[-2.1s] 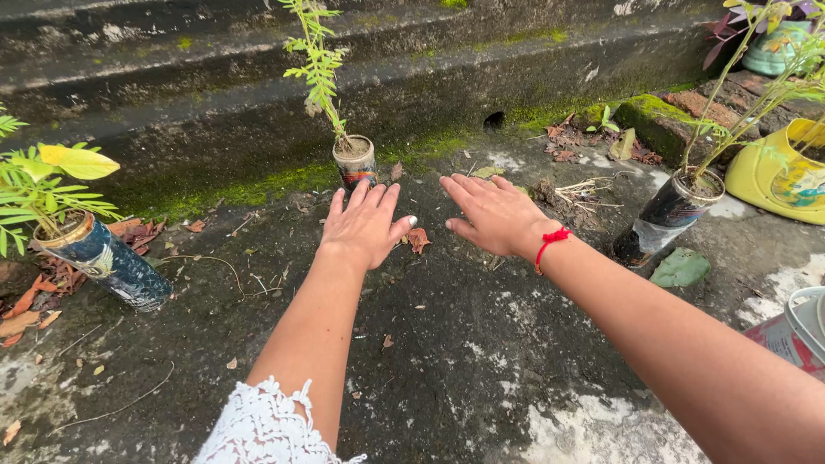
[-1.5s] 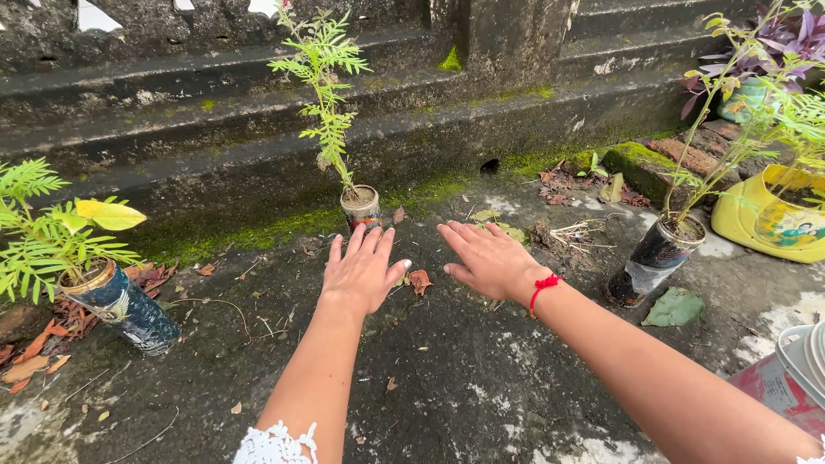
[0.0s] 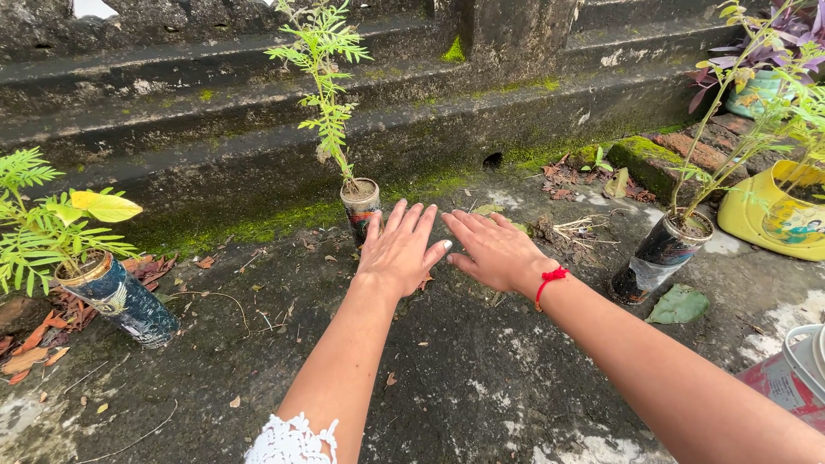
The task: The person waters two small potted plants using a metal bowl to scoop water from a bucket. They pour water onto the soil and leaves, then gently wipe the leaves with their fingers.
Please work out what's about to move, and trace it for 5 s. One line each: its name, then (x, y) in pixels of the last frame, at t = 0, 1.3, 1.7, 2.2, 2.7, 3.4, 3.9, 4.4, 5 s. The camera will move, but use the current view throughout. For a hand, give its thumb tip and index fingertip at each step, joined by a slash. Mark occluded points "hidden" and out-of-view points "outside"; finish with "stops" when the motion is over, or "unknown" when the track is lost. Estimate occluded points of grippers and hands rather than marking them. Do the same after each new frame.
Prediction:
left hand: (447, 244)/(432, 206) (591, 181)/(580, 143) (662, 168)/(666, 146) (688, 200)/(688, 182) outside outside outside outside outside/(819, 328)
right hand: (451, 258)/(448, 213) (591, 150)/(584, 146) (696, 151)/(694, 141) (732, 184)/(734, 178) outside (797, 421)/(815, 371) (801, 414)/(789, 401) outside outside

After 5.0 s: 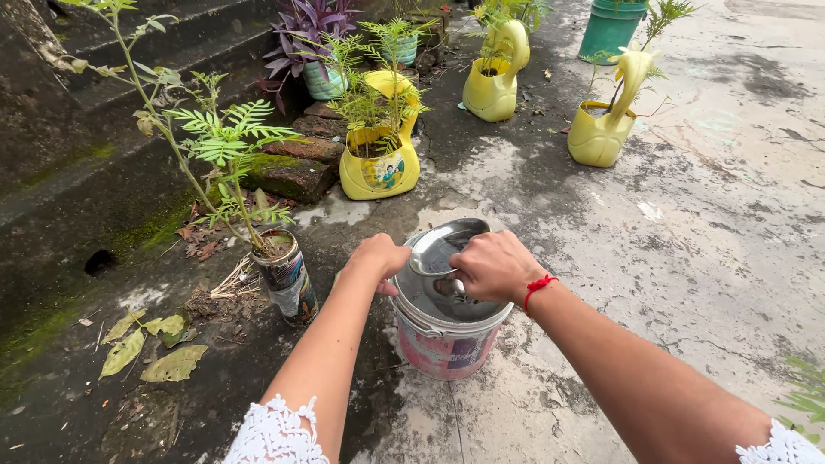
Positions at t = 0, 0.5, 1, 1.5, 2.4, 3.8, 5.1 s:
small steel water pot: (445, 264) (418, 214) (327, 262) (312, 324) (315, 232) (255, 98) (299, 108)
left hand: (402, 254)/(388, 266) (395, 198)/(379, 191) (310, 254)/(299, 238) (298, 327)/(283, 322) (241, 233)/(244, 233) (232, 115)/(242, 119) (251, 150)/(255, 134)
right hand: (461, 276)/(471, 274) (433, 219)/(440, 220) (351, 274)/(357, 254) (333, 347)/(351, 323) (316, 244)/(349, 234) (234, 92)/(276, 64) (280, 95)/(321, 76)

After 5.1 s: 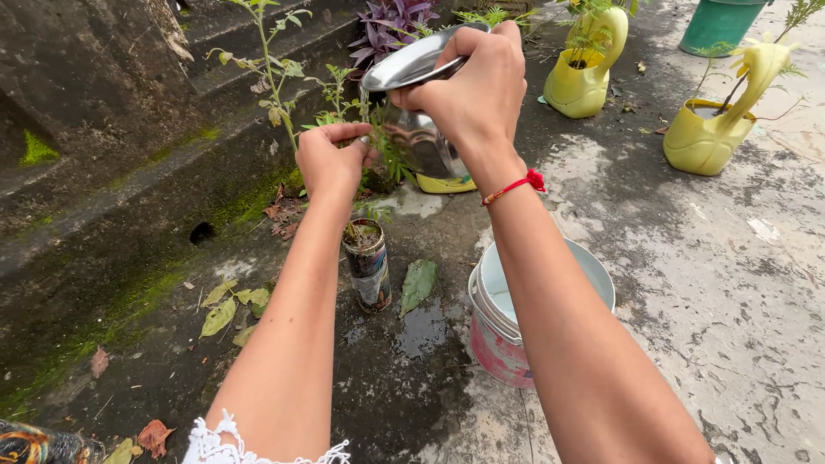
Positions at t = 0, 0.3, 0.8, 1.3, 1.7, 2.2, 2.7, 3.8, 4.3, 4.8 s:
small steel water pot: (425, 106) (439, 96) (429, 108) (439, 97) (407, 122) (411, 128) (429, 184) (441, 242) (441, 250) (447, 254)
left hand: (363, 143)/(368, 128) (352, 138)/(353, 119) (368, 153)/(369, 131) (291, 159)/(271, 128) (343, 184)/(325, 167) (356, 229)/(342, 229) (362, 234)/(366, 238) (422, 239)/(408, 232) (422, 261)/(410, 258) (426, 264)/(414, 264)
right hand: (404, 91)/(447, 73) (415, 87)/(458, 67) (410, 91)/(457, 73) (426, 94)/(464, 70) (392, 110)/(435, 94) (396, 141)/(425, 118) (412, 190)/(442, 162) (447, 260)/(465, 246) (456, 270)/(462, 261) (434, 280)/(431, 280)

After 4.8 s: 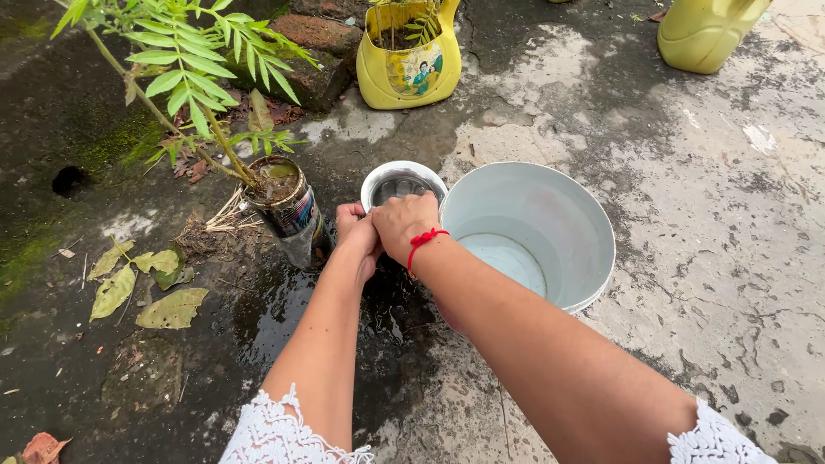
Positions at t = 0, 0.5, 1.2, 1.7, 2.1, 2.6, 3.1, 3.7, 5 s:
small steel water pot: (402, 196) (383, 224) stops
dark printed can with tall leafy seedlings: (289, 214) (289, 214) (282, 233) (285, 237) (290, 237) (296, 240) (296, 241) (298, 240) (291, 243)
left hand: (379, 207)/(364, 207) (351, 211)/(358, 200) (290, 234)/(270, 178) (312, 229)/(275, 179) (319, 220)/(264, 172) (319, 226)/(264, 177) (319, 232)/(274, 186) stops
right hand: (388, 229)/(385, 228) (354, 199)/(341, 181) (288, 210)/(295, 203) (266, 190)/(287, 182) (309, 197)/(301, 183) (302, 196)/(314, 192) (307, 183)/(305, 171) (330, 184)/(320, 161) (314, 196)/(310, 177)

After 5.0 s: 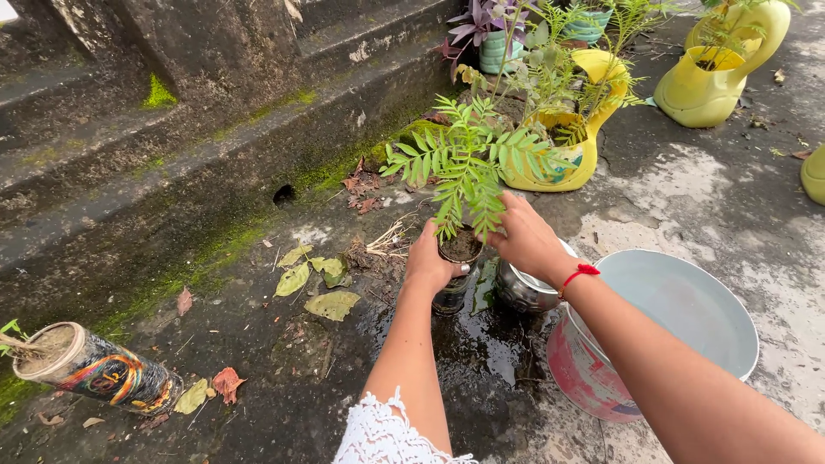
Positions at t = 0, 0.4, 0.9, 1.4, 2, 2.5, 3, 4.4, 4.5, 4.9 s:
right hand: (482, 239)/(481, 224) (479, 253)/(488, 245) (476, 231)/(484, 222) (505, 153)/(512, 145) (487, 236)/(470, 230) (469, 253)/(464, 249) (456, 261)/(444, 246) (437, 232)/(458, 205) (438, 229)/(459, 214) (456, 225)/(465, 222)

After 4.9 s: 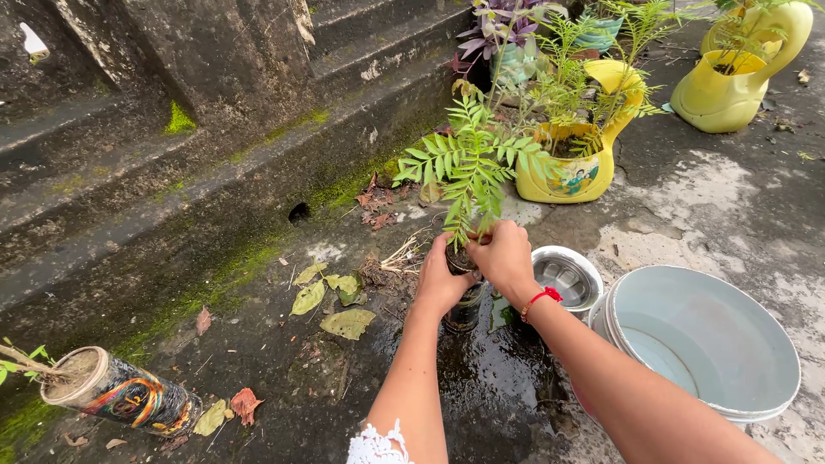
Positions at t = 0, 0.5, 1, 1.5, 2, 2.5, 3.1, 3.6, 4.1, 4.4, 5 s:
left hand: (477, 278)/(449, 234) (452, 225)/(449, 213) (431, 228)/(436, 230) (460, 236)/(448, 210) (445, 220)/(447, 215) (450, 222)/(443, 212) (440, 227)/(415, 232) (440, 217)/(441, 219) (447, 243)/(430, 232) (453, 265)/(444, 253) (449, 257)/(456, 238)
right hand: (471, 242)/(480, 239) (471, 244)/(473, 239) (491, 254)/(486, 252) (507, 226)/(504, 216) (479, 271)/(481, 257) (475, 281)/(482, 274) (458, 233)/(450, 219) (472, 236)/(479, 239) (488, 239)/(491, 213) (486, 255)/(490, 246) (492, 249)/(495, 248)

